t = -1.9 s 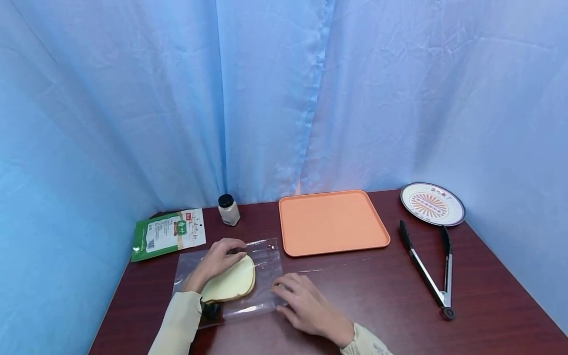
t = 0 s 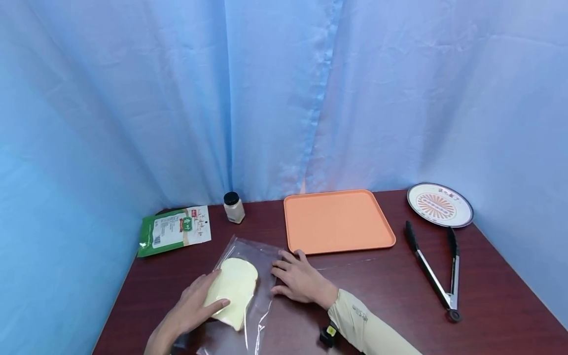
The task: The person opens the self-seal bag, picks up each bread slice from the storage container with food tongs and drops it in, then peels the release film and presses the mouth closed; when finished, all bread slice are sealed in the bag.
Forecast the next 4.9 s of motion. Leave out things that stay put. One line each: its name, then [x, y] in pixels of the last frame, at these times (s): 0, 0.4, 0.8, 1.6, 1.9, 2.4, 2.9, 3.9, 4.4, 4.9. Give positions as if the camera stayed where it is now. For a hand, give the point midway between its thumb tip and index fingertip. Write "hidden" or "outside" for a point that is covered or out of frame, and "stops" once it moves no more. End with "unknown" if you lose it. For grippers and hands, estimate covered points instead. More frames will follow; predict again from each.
clear self-seal bag with bread slices: [231, 295] [233, 297] [233, 297] [233, 297] [233, 297] [232, 296] [231, 293] [235, 286] [234, 296] [227, 341]
left hand: [230, 282] [231, 295] [219, 276] [211, 254] [217, 254] [221, 258] [209, 250] [181, 272] [176, 287] unknown
right hand: [276, 278] [275, 272] [278, 265] [288, 258] [284, 258] [274, 261] [270, 253] [270, 270] [275, 278] [280, 312]

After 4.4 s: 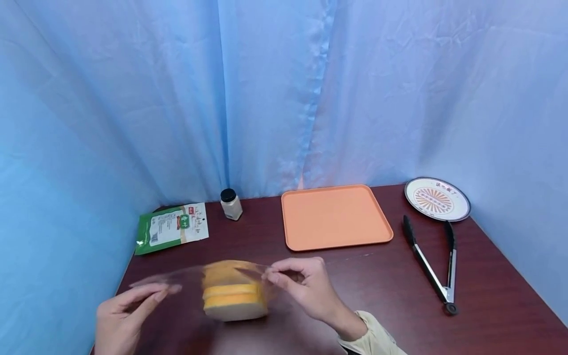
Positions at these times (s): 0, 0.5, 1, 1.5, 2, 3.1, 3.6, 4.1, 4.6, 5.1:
clear self-seal bag with bread slices: [231, 294] [224, 338] [240, 313] [242, 303] [243, 301] stops
right hand: [272, 275] [277, 308] [276, 258] [281, 253] [278, 244] [280, 239] stops

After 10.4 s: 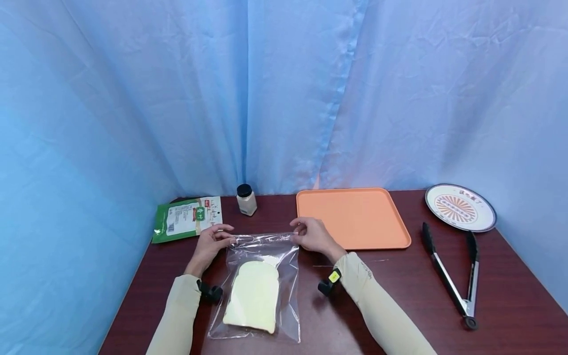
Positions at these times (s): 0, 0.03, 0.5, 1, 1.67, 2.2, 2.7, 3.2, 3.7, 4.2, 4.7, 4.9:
right hand: [293, 231] [292, 230] [250, 233] [242, 233] [262, 231] [275, 231] [283, 232] [290, 232] [290, 233] [283, 237] [272, 236] [269, 236]

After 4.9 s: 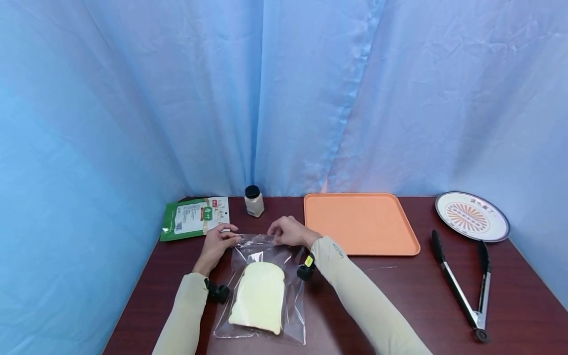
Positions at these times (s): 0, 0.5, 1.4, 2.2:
left hand: [244, 232] [244, 233] [252, 232] [256, 232]
right hand: [276, 238] [269, 238] [263, 237] [258, 236]

